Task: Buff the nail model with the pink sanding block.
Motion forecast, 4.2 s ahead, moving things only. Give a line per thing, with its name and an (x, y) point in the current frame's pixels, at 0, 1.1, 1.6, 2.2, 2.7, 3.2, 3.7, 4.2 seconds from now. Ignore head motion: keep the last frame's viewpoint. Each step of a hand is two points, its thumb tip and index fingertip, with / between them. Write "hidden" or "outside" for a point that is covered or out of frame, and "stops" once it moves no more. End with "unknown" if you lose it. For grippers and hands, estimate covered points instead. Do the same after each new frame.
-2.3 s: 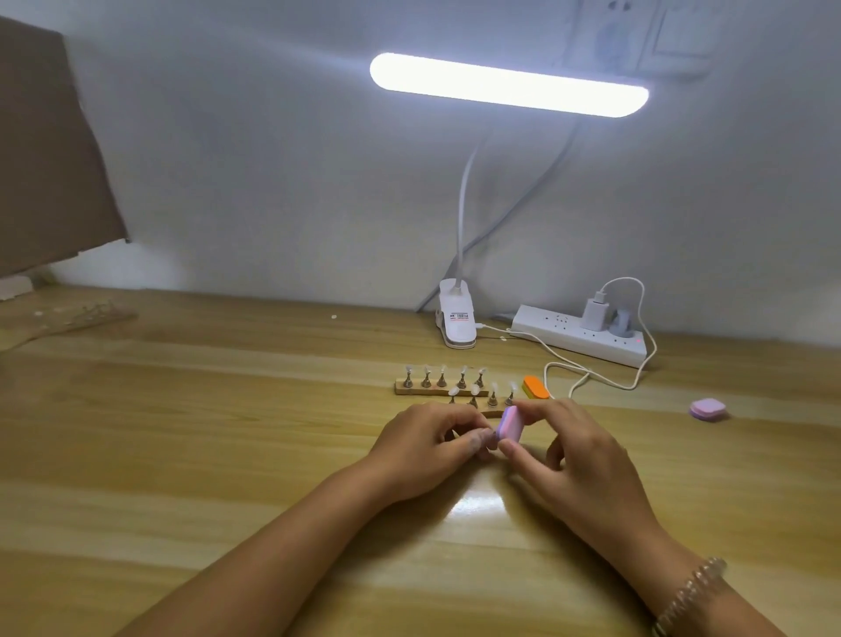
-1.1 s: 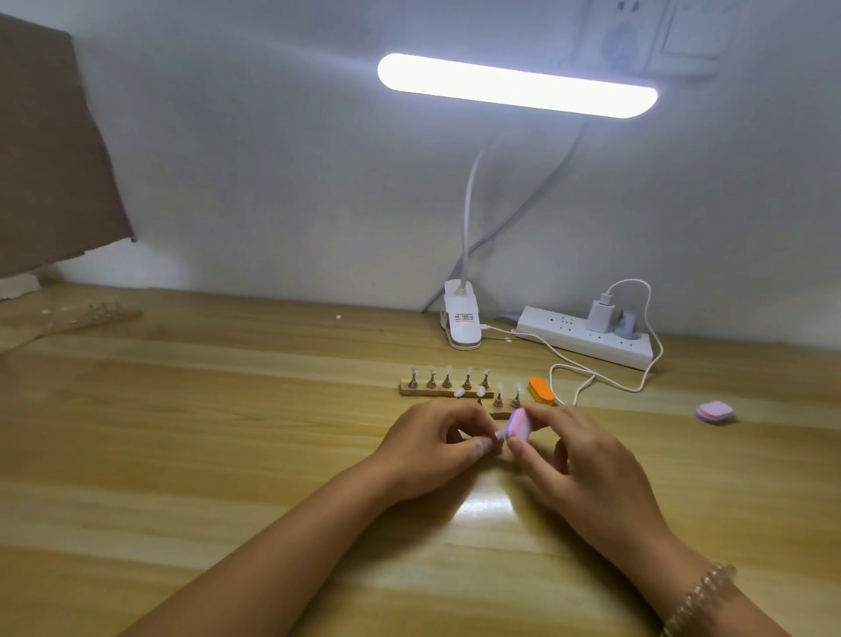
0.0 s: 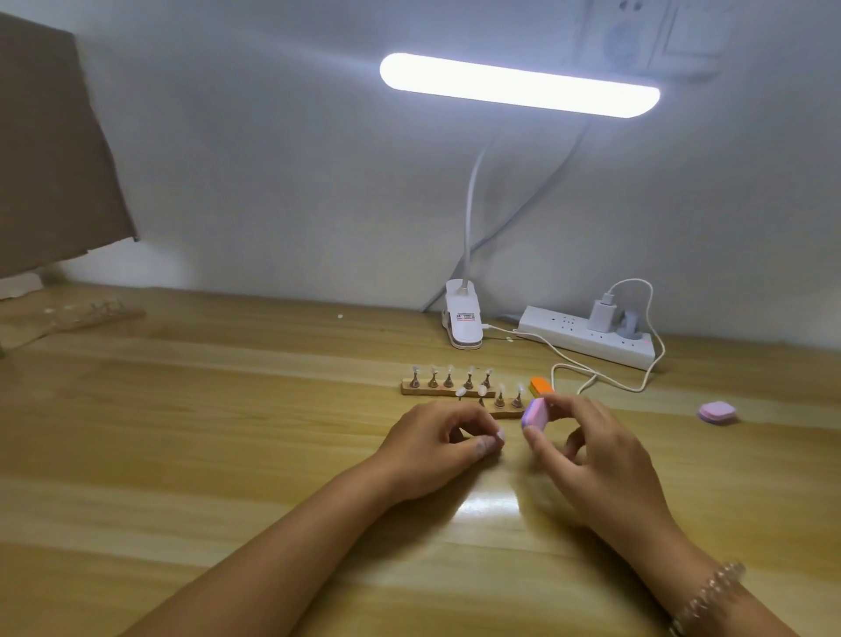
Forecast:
pink sanding block: (535, 415) (521, 426) (520, 423) (519, 425) (517, 425) (506, 436) (509, 436) (521, 428)
right hand: (525, 438)/(533, 406) (508, 459)/(524, 427) (509, 454)/(523, 418) (508, 456)/(520, 421) (505, 452)/(519, 424) (499, 456)/(507, 429) (502, 470)/(513, 425) (508, 462)/(524, 420)

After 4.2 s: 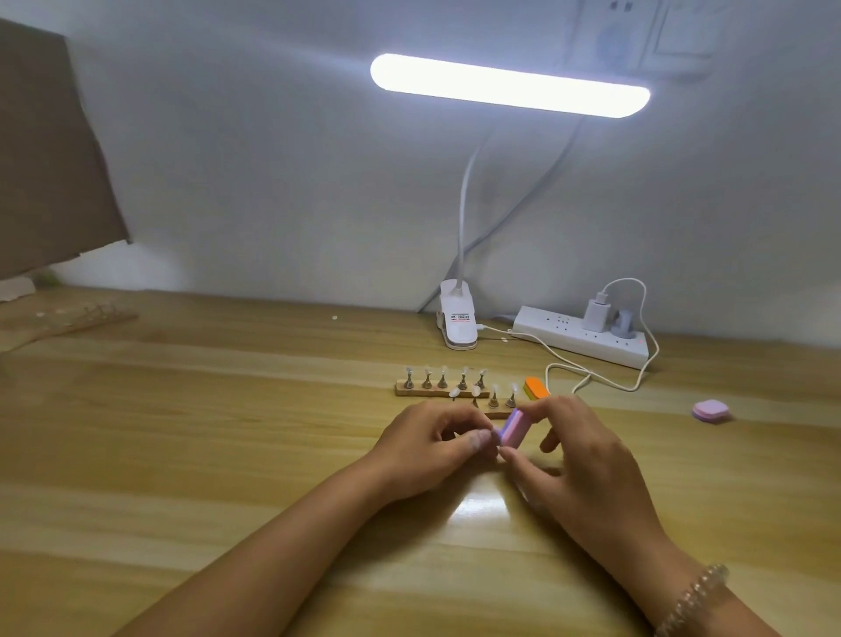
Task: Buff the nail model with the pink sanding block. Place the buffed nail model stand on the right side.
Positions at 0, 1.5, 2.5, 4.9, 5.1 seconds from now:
pink sanding block: (514, 428) (512, 425) (561, 439) (562, 447) (562, 447)
nail tip on metal peg: (495, 436) (493, 439) (442, 393) hidden hidden
left hand: (483, 430)/(498, 440) (487, 434)/(503, 442) (438, 400)/(449, 398) unknown
right hand: (501, 462)/(517, 420) (498, 453)/(508, 411) (541, 433)/(553, 407) unknown

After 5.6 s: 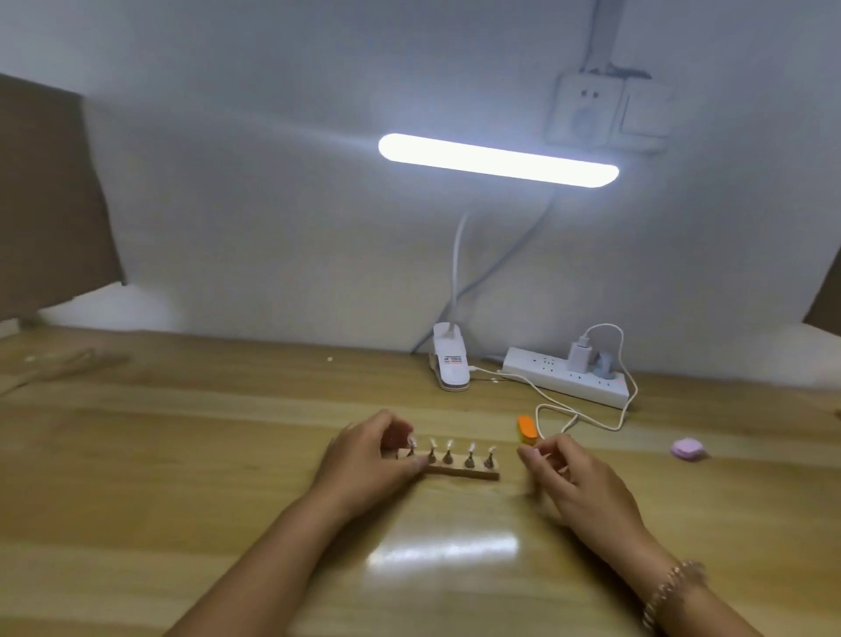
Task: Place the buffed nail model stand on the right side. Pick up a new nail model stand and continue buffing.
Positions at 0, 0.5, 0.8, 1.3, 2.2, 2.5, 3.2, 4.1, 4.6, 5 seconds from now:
pink sanding block: (527, 484) (498, 480) (495, 487) (493, 487) (481, 480) (484, 471) (489, 468) (483, 495) (481, 484) (490, 465)
nail tip on metal peg: (411, 447) (417, 442) (438, 459) (477, 489) (467, 483) (470, 477) (473, 469) (471, 492) (466, 482) (474, 482)
left hand: (426, 461)/(416, 441) (425, 439)/(419, 435) (489, 489)/(488, 479) (486, 488)/(488, 481) (467, 480)/(485, 475) (471, 476)/(485, 475) (475, 469)/(487, 476) (471, 487)/(481, 495) (462, 477)/(477, 483) (466, 477)/(482, 476)
right hand: (521, 448)/(531, 461) (475, 497)/(490, 466) (472, 510)/(502, 481) (472, 498)/(506, 487) (474, 507)/(476, 463) (479, 492)/(485, 459) (481, 497)/(491, 458) (464, 528)/(492, 493) (475, 517)/(475, 482) (476, 502)/(492, 474)

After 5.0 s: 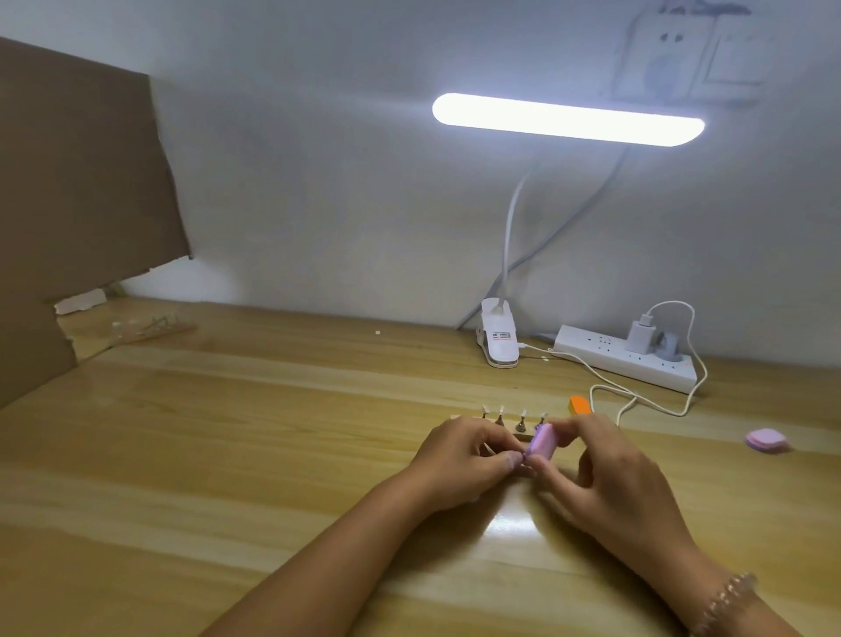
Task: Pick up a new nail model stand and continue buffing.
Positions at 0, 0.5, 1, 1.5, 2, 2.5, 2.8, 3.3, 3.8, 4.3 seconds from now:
pink sanding block: (541, 443) (525, 460) (525, 460) (525, 459) (529, 455) (538, 449) (544, 438) (534, 449) (526, 454) (539, 441)
right hand: (527, 478)/(545, 451) (520, 487)/(533, 454) (521, 491)/(532, 456) (521, 488)/(533, 457) (523, 481)/(540, 454) (522, 479)/(556, 459) (530, 467)/(539, 432) (525, 475)/(534, 439) (522, 478)/(528, 440) (527, 468)/(537, 436)

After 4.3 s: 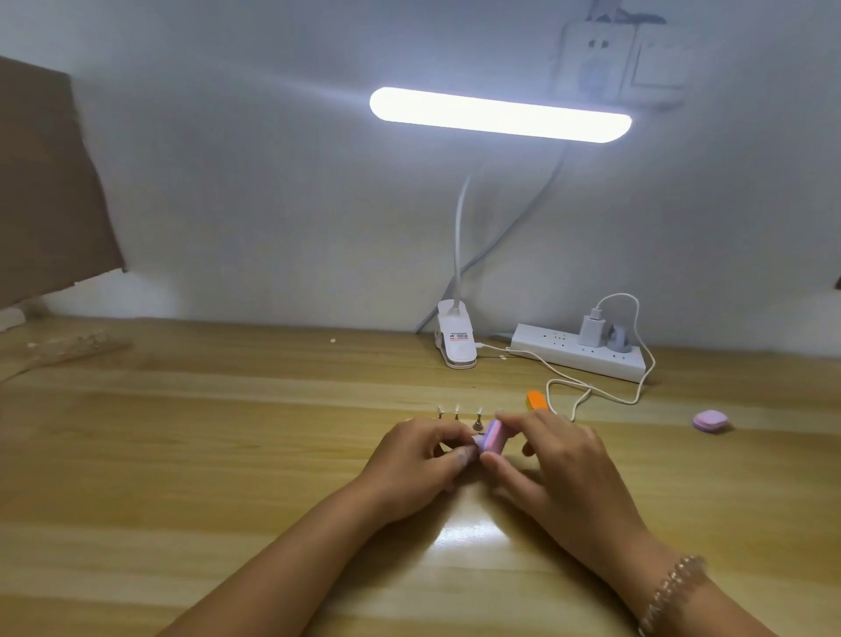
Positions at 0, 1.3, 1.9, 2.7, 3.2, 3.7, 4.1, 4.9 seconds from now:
nail tip on metal peg: (477, 444) (466, 457) (475, 457) (482, 457) (472, 463) (475, 446) (477, 442) (471, 447)
left hand: (468, 448)/(481, 463) (469, 455)/(489, 457) (484, 460)/(492, 459) (485, 460)/(499, 455) (482, 464)/(497, 452) (478, 449)/(490, 455) (470, 448)/(484, 454) (468, 450)/(478, 460)

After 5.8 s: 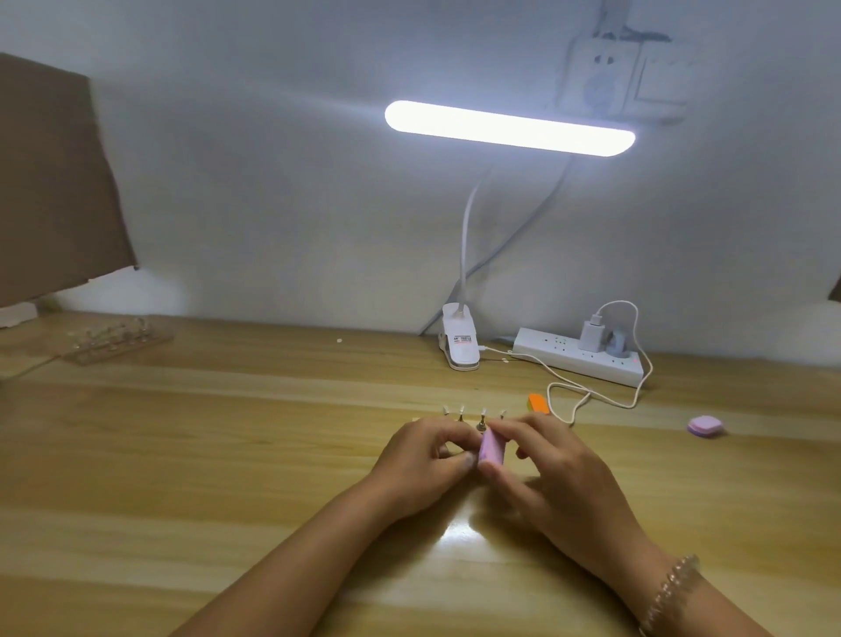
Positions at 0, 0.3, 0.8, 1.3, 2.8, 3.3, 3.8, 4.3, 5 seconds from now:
pink sanding block: (491, 447) (495, 440) (499, 439) (504, 435) (506, 453) (504, 453) (503, 452) (506, 445) (498, 451)
nail tip on metal peg: (474, 456) (479, 445) (483, 439) (484, 443) (426, 416) stops
nail tip on metal peg: (445, 411) (445, 411) (445, 411) (445, 411) (445, 411) (445, 411) (447, 423) (487, 463) (481, 465)
left hand: (472, 455)/(492, 453) (471, 448)/(486, 455) (472, 445)/(483, 463) (476, 449)/(492, 458) (432, 421)/(432, 418) (446, 422)/(431, 411) (447, 425)/(448, 416) (485, 463)/(497, 459) (483, 463)/(497, 456)
right hand: (484, 462)/(489, 427) (487, 466)/(497, 426) (488, 462)/(503, 432) (490, 459)/(503, 429) (494, 467)/(505, 445) (495, 469)/(498, 443) (493, 469)/(496, 443) (495, 467)/(516, 446) (488, 471)/(512, 454)

